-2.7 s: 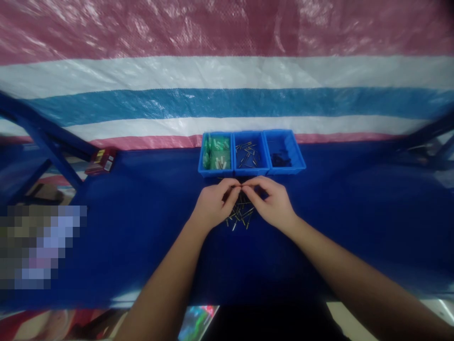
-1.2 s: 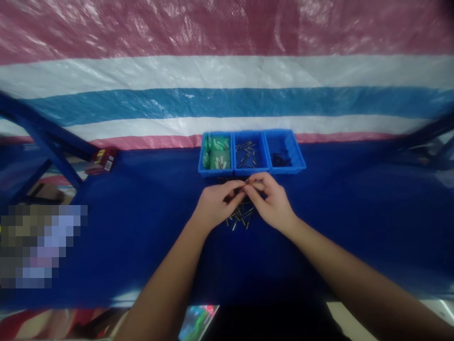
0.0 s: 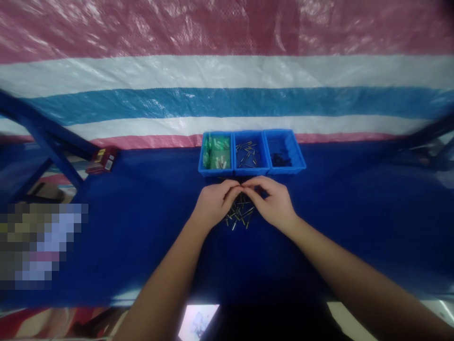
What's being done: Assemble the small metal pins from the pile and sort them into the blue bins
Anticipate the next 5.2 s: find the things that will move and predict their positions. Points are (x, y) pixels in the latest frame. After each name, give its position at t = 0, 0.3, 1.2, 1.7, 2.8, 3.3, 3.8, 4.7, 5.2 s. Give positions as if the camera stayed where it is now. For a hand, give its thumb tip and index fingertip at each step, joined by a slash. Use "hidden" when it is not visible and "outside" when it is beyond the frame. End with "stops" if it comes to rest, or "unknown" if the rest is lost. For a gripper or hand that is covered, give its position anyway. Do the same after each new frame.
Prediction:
right hand: (245, 188)/(242, 188) (248, 185)/(245, 189) (247, 188)/(243, 192) (246, 189)/(242, 192) (243, 193)/(243, 200) (245, 190)/(244, 197) (246, 187)/(246, 200) (247, 184)/(249, 201) (248, 182)/(252, 200)

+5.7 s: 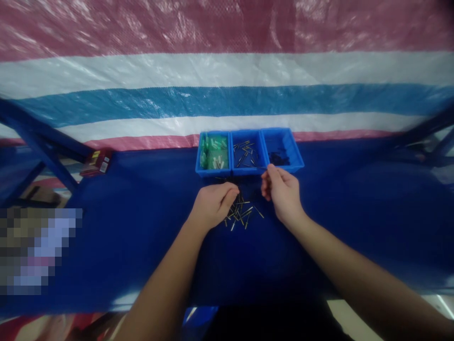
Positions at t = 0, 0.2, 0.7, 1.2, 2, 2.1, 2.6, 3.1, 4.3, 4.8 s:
small dark pin: (268, 165) (278, 161) hidden hidden hidden hidden hidden hidden hidden hidden
small metal pin: hidden hidden hidden (240, 199) (245, 188) (246, 188) (240, 185) stops
right hand: (268, 163)/(263, 178) (278, 159)/(270, 172) (252, 178)/(253, 181) (248, 204)/(242, 204) (248, 192)/(247, 187) (247, 192)/(245, 186) (245, 188)/(242, 186) (246, 190)/(241, 187) (242, 191)/(240, 188) (241, 190)/(239, 186)

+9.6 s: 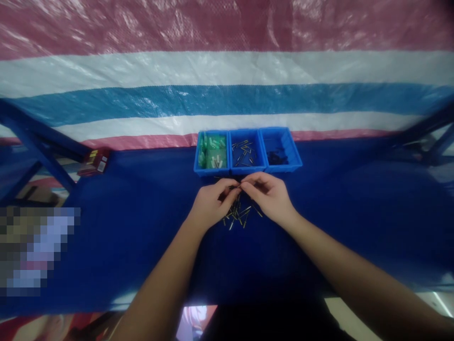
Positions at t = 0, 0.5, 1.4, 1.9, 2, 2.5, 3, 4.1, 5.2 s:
right hand: (242, 184)/(243, 184) (243, 185)/(242, 193) (244, 180)/(247, 198) (243, 184)/(242, 183) (243, 185)/(242, 183) (243, 185)/(240, 188) (243, 185)/(241, 178) (243, 184)/(243, 187) (243, 184)/(240, 182)

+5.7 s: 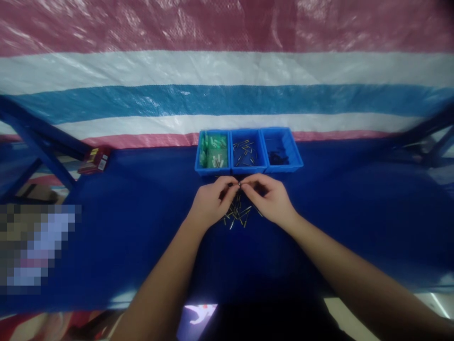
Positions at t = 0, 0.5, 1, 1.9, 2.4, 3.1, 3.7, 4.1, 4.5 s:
small metal pin: (240, 183) (240, 185) (240, 184) (240, 184) (251, 175) (252, 161) stops
right hand: (243, 186)/(241, 185) (243, 185)/(242, 189) (244, 186)/(242, 182) (244, 182)/(242, 189) (257, 165)/(257, 184) (248, 187)/(248, 185) (250, 187)/(250, 187) (251, 185)/(251, 186) (246, 185)/(246, 186)

